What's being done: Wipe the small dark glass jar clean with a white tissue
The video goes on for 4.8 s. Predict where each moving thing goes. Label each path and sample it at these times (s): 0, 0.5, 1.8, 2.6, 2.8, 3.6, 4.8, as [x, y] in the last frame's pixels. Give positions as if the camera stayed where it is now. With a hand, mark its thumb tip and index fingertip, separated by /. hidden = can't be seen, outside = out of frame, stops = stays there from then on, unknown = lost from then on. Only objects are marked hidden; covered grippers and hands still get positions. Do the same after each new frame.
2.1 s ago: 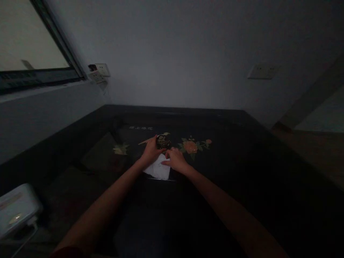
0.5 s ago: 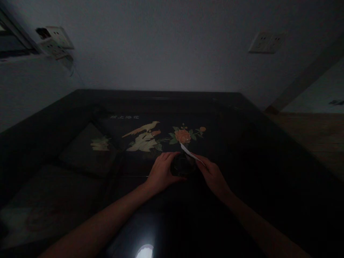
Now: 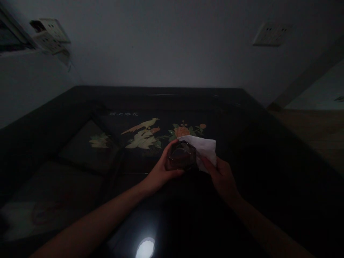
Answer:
white tissue: [204, 150] [199, 158] [186, 170] [185, 172] [188, 168] stops
left hand: [186, 172]/[178, 139] [168, 148]/[175, 142] [174, 154]/[179, 145] [174, 153]/[179, 144] [175, 153]/[180, 144] stops
right hand: [202, 157]/[196, 159] [199, 157]/[195, 155] [189, 177]/[174, 165] [189, 178]/[174, 166] [191, 171]/[181, 163] stops

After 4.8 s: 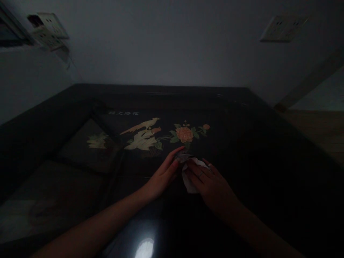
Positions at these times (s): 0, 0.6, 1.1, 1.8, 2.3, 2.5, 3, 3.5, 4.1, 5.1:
white tissue: [192, 175] [189, 175] [189, 177] [191, 175] [192, 177] [190, 176] [191, 174] [189, 174] [190, 175] [182, 167]
left hand: [179, 159]/[185, 149] [177, 160]/[183, 149] [177, 160]/[184, 149] [178, 158]/[184, 149] [178, 160]/[184, 150] [178, 161]/[184, 150] [178, 160]/[185, 149] [178, 161]/[184, 150] [178, 162]/[184, 149] [170, 151]/[177, 145]
right hand: [197, 179]/[183, 171] [195, 185]/[176, 173] [195, 185]/[177, 171] [197, 179]/[182, 171] [189, 182]/[178, 176] [194, 186]/[177, 175] [197, 183]/[179, 173] [195, 184]/[177, 176] [196, 186]/[177, 174] [188, 178]/[173, 168]

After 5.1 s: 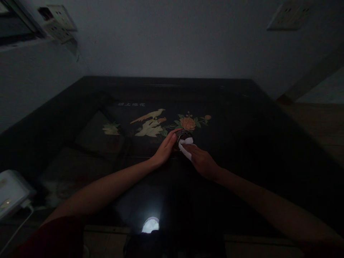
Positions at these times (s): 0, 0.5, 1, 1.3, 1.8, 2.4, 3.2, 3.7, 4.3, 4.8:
white tissue: [186, 147] [189, 145] [188, 145] [188, 147] [188, 149] [186, 149] [185, 149] [195, 146] [196, 148] [191, 141]
left hand: [176, 134]/[182, 130] [177, 135]/[183, 131] [177, 135]/[183, 131] [177, 135]/[183, 131] [178, 136]/[183, 131] [178, 136]/[183, 131] [177, 135]/[183, 132] [181, 145]/[187, 138] [181, 142]/[186, 136] [181, 140]/[186, 131]
right hand: [190, 156]/[178, 148] [192, 151]/[183, 147] [190, 153]/[180, 148] [191, 155]/[180, 148] [190, 154]/[181, 149] [189, 160]/[178, 149] [185, 161]/[178, 150] [192, 155]/[186, 148] [193, 156]/[186, 145] [191, 153]/[183, 145]

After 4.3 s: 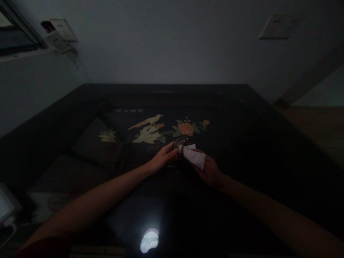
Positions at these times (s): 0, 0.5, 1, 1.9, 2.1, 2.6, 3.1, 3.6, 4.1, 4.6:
white tissue: [194, 156] [189, 148] [187, 152] [185, 152] [185, 153] [187, 148] [185, 153] [187, 147] [185, 152] [187, 149]
right hand: [192, 164]/[183, 153] [189, 160]/[181, 152] [180, 171]/[178, 152] [184, 166]/[178, 151] [181, 170]/[178, 150] [183, 163]/[179, 151] [179, 175]/[176, 152] [184, 162]/[178, 150] [180, 172]/[177, 152] [182, 165]/[178, 150]

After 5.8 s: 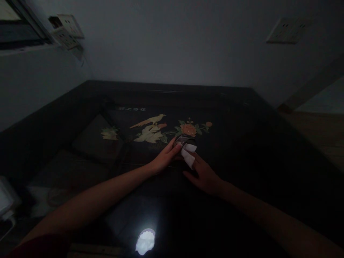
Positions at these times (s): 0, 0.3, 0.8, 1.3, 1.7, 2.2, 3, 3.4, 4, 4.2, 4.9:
left hand: [181, 145]/[185, 137] [181, 145]/[184, 137] [180, 144]/[184, 137] [180, 144]/[183, 135] [180, 143]/[184, 135] [181, 144]/[184, 136] [178, 144]/[185, 139] [187, 167]/[187, 147] [181, 149]/[187, 146] [180, 147]/[186, 140] [183, 149]/[184, 138]
right hand: [184, 172]/[180, 153] [182, 174]/[178, 154] [189, 162]/[181, 152] [183, 170]/[179, 158] [186, 163]/[180, 152] [181, 177]/[179, 152] [189, 163]/[182, 156] [193, 165]/[186, 158] [194, 165]/[184, 155] [193, 164]/[184, 153] [182, 178]/[180, 153]

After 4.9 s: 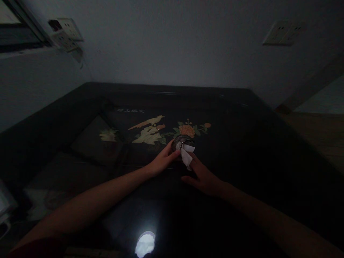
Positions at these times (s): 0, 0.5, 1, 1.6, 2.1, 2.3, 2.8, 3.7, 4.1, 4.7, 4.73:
right hand: [180, 179]/[179, 154] [184, 165]/[179, 152] [184, 166]/[179, 153] [184, 166]/[181, 156] [185, 165]/[181, 154] [184, 170]/[179, 157] [185, 164]/[181, 153] [184, 170]/[180, 158] [185, 164]/[180, 153] stops

